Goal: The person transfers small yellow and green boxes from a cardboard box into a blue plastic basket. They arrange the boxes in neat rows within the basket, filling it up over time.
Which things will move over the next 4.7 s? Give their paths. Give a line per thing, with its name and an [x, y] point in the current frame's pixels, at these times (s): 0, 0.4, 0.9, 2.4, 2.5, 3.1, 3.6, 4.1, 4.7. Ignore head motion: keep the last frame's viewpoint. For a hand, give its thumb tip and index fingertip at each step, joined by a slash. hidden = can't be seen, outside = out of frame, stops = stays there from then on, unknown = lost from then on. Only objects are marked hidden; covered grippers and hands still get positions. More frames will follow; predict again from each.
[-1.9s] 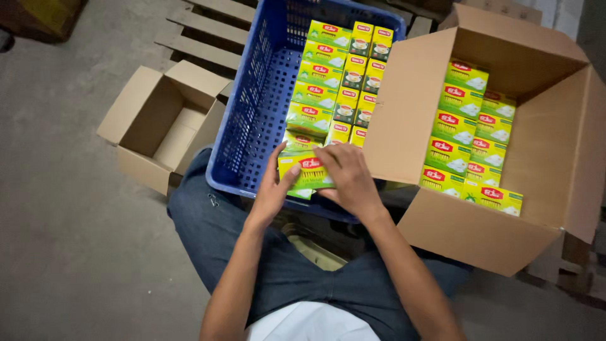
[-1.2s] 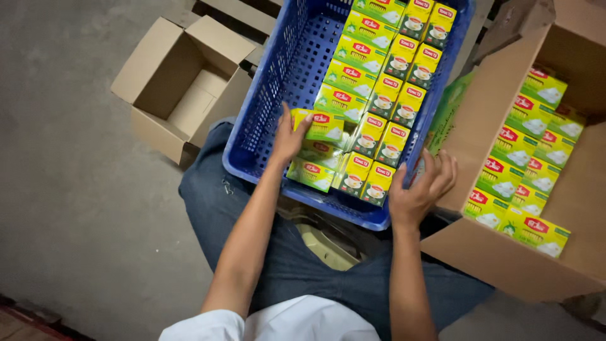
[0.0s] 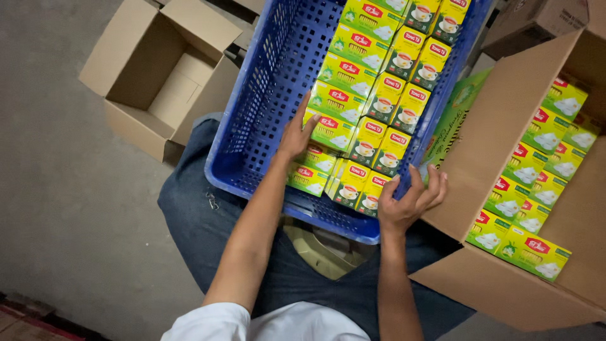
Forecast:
green and yellow tea box: [546, 129] [546, 129] [546, 129] [546, 129] [546, 129] [531, 120] [558, 136] [558, 141] outside
left hand: [322, 113]/[311, 90] [319, 113]/[311, 93] [323, 109]/[312, 90] [349, 190]/[352, 172] [351, 192]/[350, 170] [343, 187]/[342, 169] [342, 186]/[342, 168] [338, 186]/[340, 167] [341, 186]/[345, 167]
right hand: [398, 178]/[412, 169] [400, 177]/[411, 167] [401, 176]/[409, 166] [534, 161]/[551, 138] [531, 150]/[554, 122] [520, 146]/[546, 113] [543, 171]/[580, 130] [526, 168]/[570, 137] [572, 187]/outside

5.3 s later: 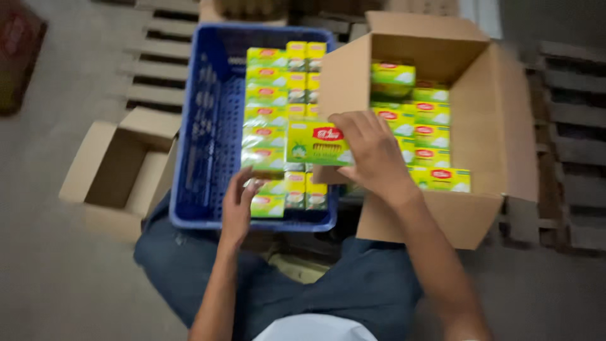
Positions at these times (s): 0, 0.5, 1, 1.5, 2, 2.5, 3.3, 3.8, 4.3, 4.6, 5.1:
green and yellow tea box: [322, 143] [245, 180] [247, 179] [262, 182] [265, 181] [267, 185] [262, 179] stops
left hand: [252, 184]/[251, 168] [239, 177]/[217, 162] [246, 172]/[224, 170] [257, 172]/[244, 170] [259, 171]/[248, 168] [274, 165]/[250, 142] [272, 162]/[243, 141] [283, 198]/[275, 180] [281, 195]/[277, 180] stops
right hand: [345, 173]/[329, 118] [276, 196]/[286, 152] [306, 180]/[318, 151] [314, 183]/[324, 154] [315, 188]/[325, 161] [312, 191]/[320, 162] [313, 194]/[313, 177] [366, 195]/[373, 177] [406, 132]/[408, 104] [402, 139]/[395, 105] [391, 140]/[392, 109]

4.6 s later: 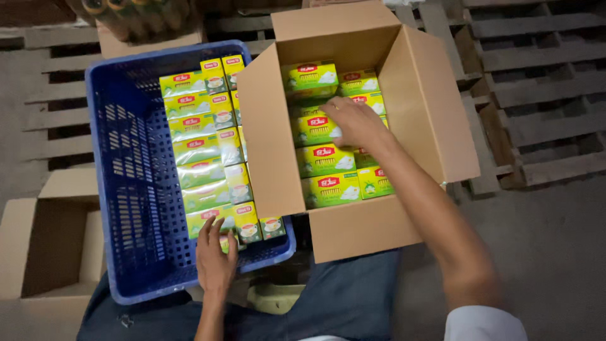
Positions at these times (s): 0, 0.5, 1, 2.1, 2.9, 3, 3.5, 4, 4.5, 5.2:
green and yellow tea box: [320, 128] [319, 124] [335, 108] [173, 252] [201, 246] [205, 246] [219, 245] [214, 247] [210, 248] [208, 249]
left hand: [229, 233]/[222, 220] [229, 231]/[222, 217] [223, 235]/[214, 219] [168, 245]/[152, 222] [194, 240]/[173, 228] [200, 240]/[182, 231] [213, 235]/[207, 236] [214, 241]/[206, 229] [214, 242]/[185, 211] [223, 235]/[178, 200]
right hand: [339, 141]/[323, 109] [329, 144]/[321, 112] [344, 131]/[341, 89] [211, 256]/[213, 209] [248, 217]/[251, 194] [249, 219]/[253, 194] [262, 218]/[265, 196] [265, 217]/[266, 197] stops

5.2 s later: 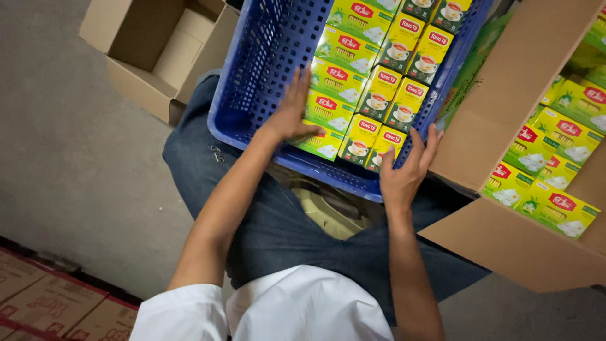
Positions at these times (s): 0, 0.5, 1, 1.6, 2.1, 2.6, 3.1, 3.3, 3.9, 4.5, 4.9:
green and yellow tea box: [529, 149] [529, 149] [529, 149] [529, 149] [516, 136] [512, 123] outside outside [350, 119] [338, 26] outside
left hand: [330, 133]/[313, 65] [332, 133]/[335, 89] [349, 131]/[343, 81] [349, 155]/[359, 121] [347, 147]/[356, 122] [347, 148]/[355, 125] [345, 148]/[352, 125] [342, 145]/[352, 120] [325, 126]/[319, 75] [319, 19]/outside outside
right hand: [393, 149]/[412, 130] [392, 149]/[410, 130] [395, 152]/[407, 136] [547, 163]/[582, 142] [504, 157]/[523, 115] [506, 154]/[532, 106] [590, 165]/outside [595, 165]/outside [362, 157]/[375, 100] [412, 101]/[466, 76] [414, 111]/[454, 99]

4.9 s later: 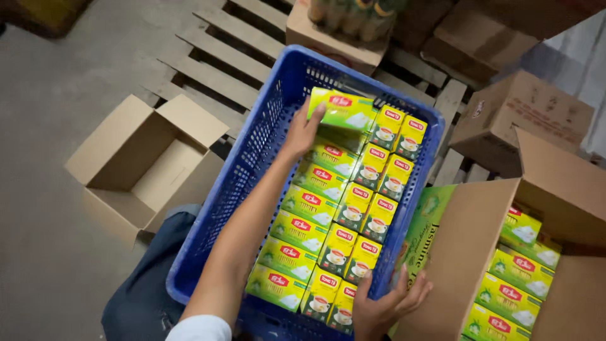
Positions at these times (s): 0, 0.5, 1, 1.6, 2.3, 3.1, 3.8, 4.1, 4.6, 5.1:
green and yellow tea box: [340, 109] [359, 98] stops
green and yellow tea box: [520, 224] [520, 224] [520, 224] [520, 224] [520, 224] [520, 224] [520, 224] [520, 224] [498, 216] [484, 228]
left hand: [323, 105]/[326, 98] [346, 91]/[344, 94] [350, 89]/[340, 87] [360, 100]/[330, 77] [347, 255]/[335, 220] [340, 337]/[348, 314] stops
right hand: [372, 274]/[405, 269] [371, 274]/[401, 270] [369, 273]/[397, 267] [375, 270]/[397, 263] [339, 336]/[361, 315] outside [507, 294]/[529, 266] [496, 252]/[541, 210] [476, 243]/[521, 213] [462, 250]/[494, 228]

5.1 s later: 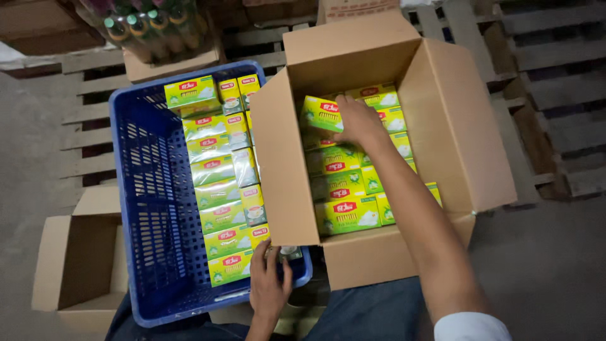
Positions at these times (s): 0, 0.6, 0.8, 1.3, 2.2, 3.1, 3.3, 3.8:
green and yellow tea box: [327, 115] [347, 123] [335, 129] [240, 231] [180, 215] [195, 119] stops
left hand: [283, 262]/[278, 245] [277, 267]/[271, 252] [269, 266]/[262, 250] [229, 266]/[226, 250] [162, 218]/[155, 205] [172, 121]/[179, 113] [172, 118]/[172, 108] [180, 115]/[170, 106]
right hand: [335, 140]/[341, 109] [361, 147]/[365, 102] [357, 152]/[361, 107] [279, 236]/[249, 201] [268, 209]/[275, 186] [277, 202]/[284, 191] stops

